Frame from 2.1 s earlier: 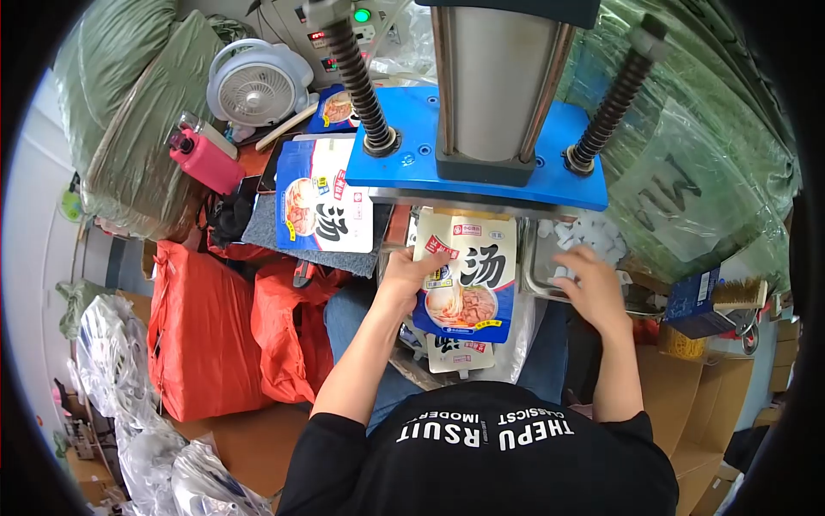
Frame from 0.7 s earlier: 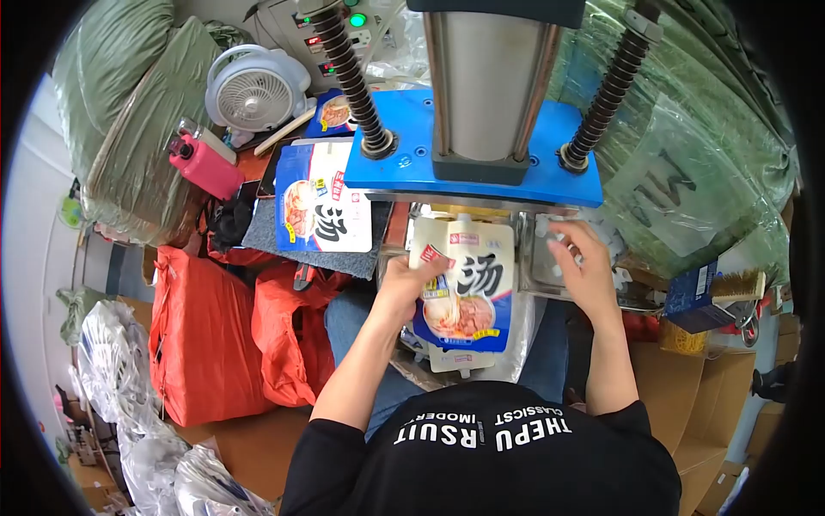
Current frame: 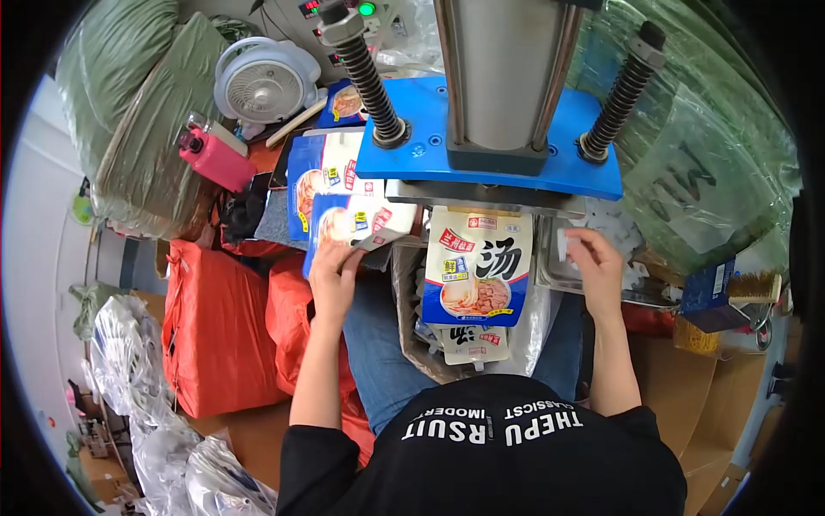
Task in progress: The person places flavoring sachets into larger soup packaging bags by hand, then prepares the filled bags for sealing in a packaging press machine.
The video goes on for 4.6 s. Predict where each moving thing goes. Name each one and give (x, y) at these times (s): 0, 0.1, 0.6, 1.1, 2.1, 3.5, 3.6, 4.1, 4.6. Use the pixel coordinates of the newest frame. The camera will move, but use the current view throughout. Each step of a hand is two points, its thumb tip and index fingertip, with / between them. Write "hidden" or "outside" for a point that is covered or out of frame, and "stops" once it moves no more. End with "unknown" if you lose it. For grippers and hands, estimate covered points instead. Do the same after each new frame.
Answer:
blue and white soup pouch: (357, 227) (371, 244) (483, 315) (478, 266) hidden hidden hidden hidden hidden
blue and white soup pouch: (325, 174) (325, 174) (325, 174) (336, 181) (484, 336) (457, 274) (457, 274) hidden hidden
blue and white soup pouch: hidden hidden hidden hidden (336, 190) (477, 331) (484, 336) (467, 269) (462, 261)
blue and white soup pouch: hidden hidden hidden hidden hidden (336, 196) (336, 196) (336, 196) (384, 238)
white plastic spout: (563, 243) (544, 269) (498, 253) hidden hidden hidden hidden hidden hidden
white plastic spout: hidden hidden hidden (575, 229) (504, 283) (484, 262) hidden hidden hidden
left hand: (351, 261)/(353, 251) (377, 272)/(374, 264) (464, 300)/(466, 298) (381, 218)/(360, 193) (459, 330)/(459, 326) (458, 336)/(456, 329) (464, 332)/(465, 327) (444, 250)/(439, 234) unknown
right hand: (568, 246)/(568, 233) (552, 269)/(548, 257) (535, 276)/(531, 257) (577, 244)/(578, 232) (514, 297)/(502, 264) (503, 304)/(498, 286) (510, 297)/(504, 275) (565, 252)/(568, 249) unknown

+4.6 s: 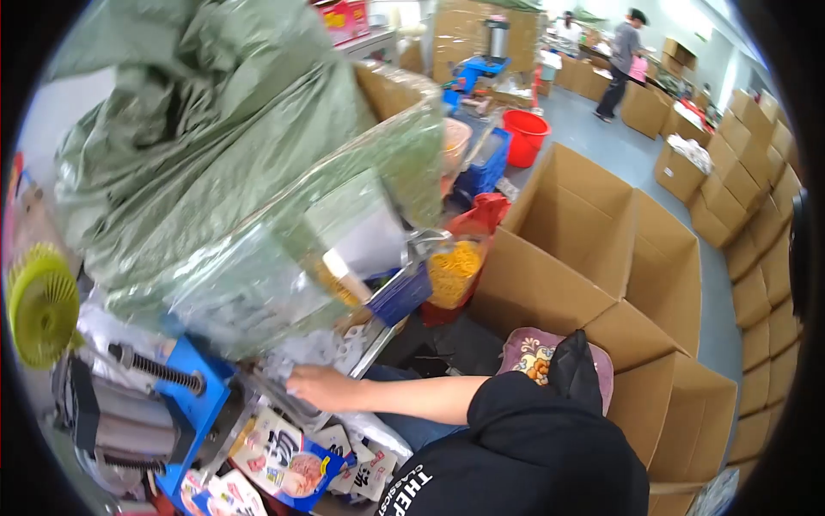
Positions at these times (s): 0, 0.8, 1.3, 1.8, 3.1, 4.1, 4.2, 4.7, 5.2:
blue and white soup pouch: (238, 494) (317, 483) (286, 456) (279, 460) hidden hidden hidden hidden hidden
blue and white soup pouch: hidden (190, 494) (190, 494) (226, 506) (302, 493) stops
blue and white soup pouch: hidden hidden hidden (180, 495) (180, 495) (217, 504) (222, 505) (212, 504) (263, 499)
white plastic spout: hidden hidden hidden (272, 417) hidden hidden (280, 482) (280, 482) hidden
white plastic spout: hidden hidden hidden hidden hidden hidden hidden (296, 385) (279, 465)

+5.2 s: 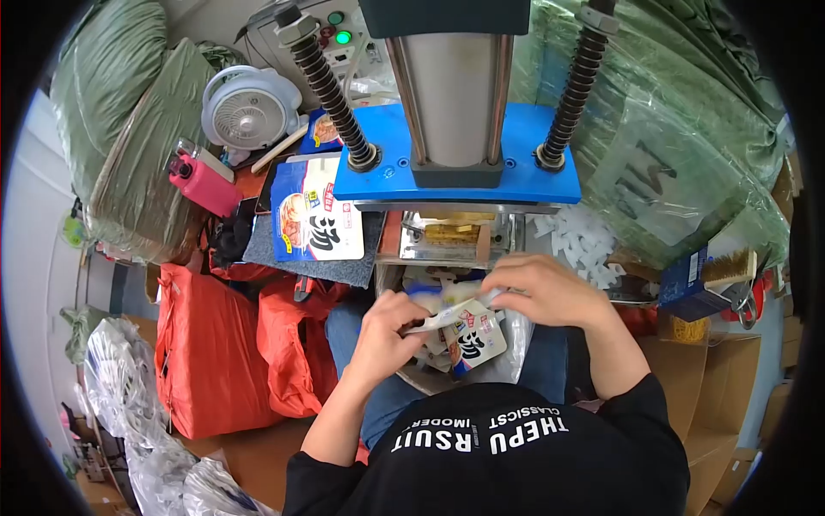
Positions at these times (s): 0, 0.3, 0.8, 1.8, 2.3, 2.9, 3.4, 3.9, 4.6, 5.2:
blue and white soup pouch: (449, 310) (460, 324) (453, 282) (453, 282) hidden hidden hidden hidden hidden hidden
blue and white soup pouch: (317, 212) (317, 212) (317, 212) (463, 337) (458, 277) (453, 279) hidden hidden hidden hidden
blue and white soup pouch: hidden hidden hidden (316, 210) (316, 210) (332, 249) (458, 339) (455, 276) (455, 269) hidden
blue and white soup pouch: hidden hidden hidden hidden hidden (306, 207) (306, 207) (306, 207) (394, 289) (453, 278)
white plastic spout: (491, 295) (469, 263) hidden hidden hidden hidden hidden hidden hidden hidden
white plastic spout: hidden hidden hidden hidden hidden (530, 256) (476, 292) (467, 265) (453, 226) hidden
left hand: (425, 327)/(424, 317) (441, 310)/(442, 308) (397, 257)/(388, 248) (449, 344)/(446, 337) (443, 260)/(443, 258) (341, 280)/(339, 270) (447, 335)/(447, 328) (416, 257)/(410, 250) (401, 318)/(399, 306) (442, 259)/(441, 252)
right hand: (496, 304)/(492, 289) (520, 293)/(515, 255) (556, 276)/(557, 261) (489, 320)/(483, 302) (544, 264)/(541, 245) (537, 261)/(531, 252) (485, 301)/(478, 275) (534, 238)/(536, 228) (500, 293)/(494, 263) (542, 252)/(541, 232)

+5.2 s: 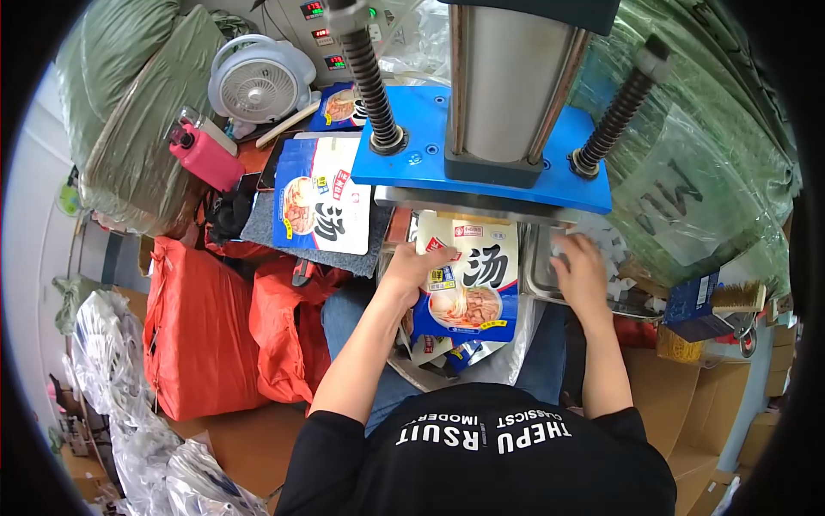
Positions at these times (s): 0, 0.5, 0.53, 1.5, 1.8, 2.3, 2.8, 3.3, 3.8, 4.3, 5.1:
blue and white soup pouch: (321, 195) (343, 237) (346, 243) (466, 279) (465, 276) (465, 276) hidden hidden hidden hidden hidden
blue and white soup pouch: hidden (322, 175) (322, 175) (322, 175) (322, 175) (322, 175) (322, 175) (341, 253) (474, 371) (468, 275) (468, 273)
blue and white soup pouch: hidden hidden hidden hidden hidden hidden hidden (312, 197) (312, 197) (312, 197) (381, 271)
white plastic spout: hidden hidden hidden hidden hidden hidden hidden (494, 335) (499, 318) hidden hidden
left hand: (453, 254)/(452, 247) (351, 289)/(345, 257) (347, 287)/(344, 259) (454, 258)/(453, 254) (426, 250)/(420, 239) (364, 274)/(340, 233) (366, 282)/(341, 234) (354, 271)/(351, 268) (447, 342)/(448, 341) (448, 247)/(450, 248) (383, 295)/(379, 284)
right hand: (556, 257)/(557, 237) (562, 248)/(561, 236) (559, 251)/(558, 238) (566, 279)/(568, 258) (564, 279)/(568, 264) (435, 312)/(435, 301) (455, 311)/(454, 300) (499, 334)/(488, 324) (497, 333)/(491, 309) (572, 284)/(572, 266) (519, 297)/(515, 284)

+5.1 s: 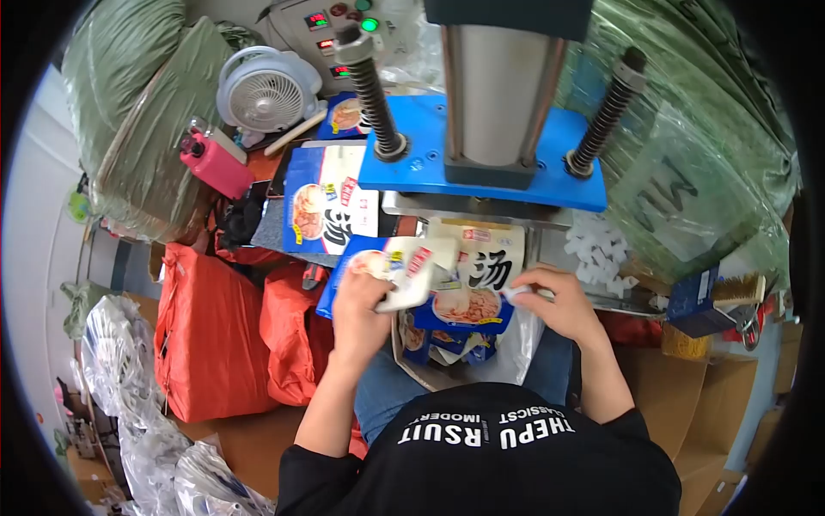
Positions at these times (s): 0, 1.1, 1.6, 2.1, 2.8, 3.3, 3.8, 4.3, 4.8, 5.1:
blue and white soup pouch: (387, 272) (474, 275) (474, 275) hidden hidden hidden hidden hidden hidden hidden
blue and white soup pouch: (330, 197) (337, 221) (412, 272) (469, 298) (466, 277) hidden hidden hidden hidden hidden
blue and white soup pouch: hidden hidden (331, 201) (331, 201) (350, 244) (474, 346) (472, 278) (469, 276) hidden hidden
blue and white soup pouch: hidden hidden hidden hidden (330, 202) (330, 202) (330, 202) (351, 243) (466, 339) (472, 319)
white plastic spout: (514, 293) hidden (475, 225) hidden hidden hidden hidden hidden hidden hidden
white plastic spout: hidden hidden (516, 294) (477, 230) hidden hidden hidden hidden hidden hidden
white plastic spout: hidden hidden hidden hidden (553, 257) (493, 307) hidden hidden hidden hidden
white plastic spout: hidden hidden hidden hidden hidden hidden hidden (537, 252) (487, 303) (492, 262)
left hand: (390, 296)/(386, 285) (351, 273)/(342, 239) (405, 306)/(403, 291) (456, 286)/(458, 280) (351, 278)/(351, 262) (457, 339)/(456, 333) (457, 251)/(456, 247) (351, 279)/(353, 261) (454, 333)/(449, 326) (462, 305)/(459, 299)
right hand: (521, 296)/(517, 284) (565, 255)/(567, 236) (520, 295)/(514, 282) (546, 275)/(545, 255) (561, 263)/(558, 247) (490, 313)/(485, 296) (552, 265)/(551, 250) (547, 259)/(542, 248) (494, 308)/(479, 294) (515, 283)/(518, 243)

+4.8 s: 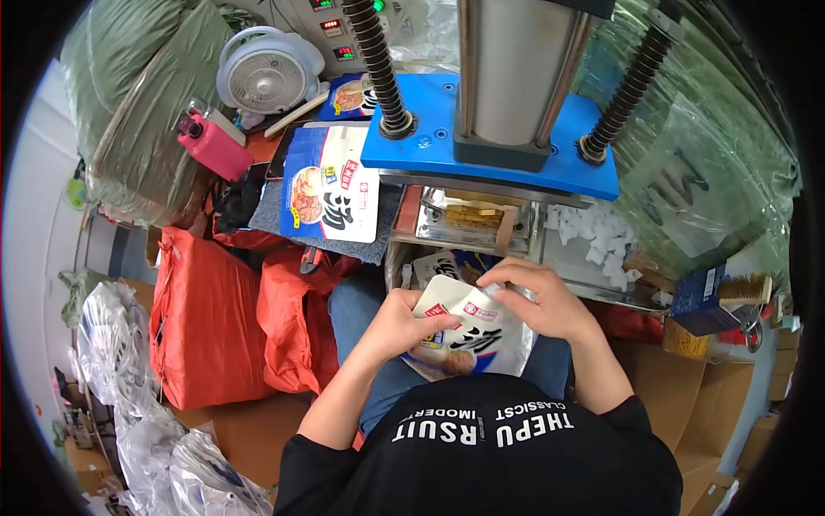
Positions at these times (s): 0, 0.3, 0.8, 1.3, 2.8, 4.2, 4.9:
blue and white soup pouch: (469, 328) (475, 307) (475, 267) (472, 264) hidden hidden hidden
blue and white soup pouch: (330, 184) (330, 184) (330, 184) (351, 229) (481, 312) hidden hidden
blue and white soup pouch: hidden hidden hidden (336, 163) (336, 163) (441, 280) (475, 294)
white plastic spout: (492, 290) (497, 249) hidden hidden hidden hidden hidden
white plastic spout: hidden hidden hidden (562, 237) (502, 252) hidden hidden
white plastic spout: hidden hidden hidden hidden hidden (506, 280) (525, 299)
left hand: (457, 321)/(452, 313) (466, 292)/(463, 286) (464, 236)/(462, 233) (345, 267)/(348, 243) (462, 307)/(463, 302) (435, 300)/(435, 287) (463, 312)/(454, 304)
right hand: (499, 296)/(484, 281) (520, 271)/(525, 230) (559, 250)/(560, 225) (562, 251)/(569, 230) (529, 269)/(528, 241) (520, 289)/(506, 272) (543, 304)/(523, 286)

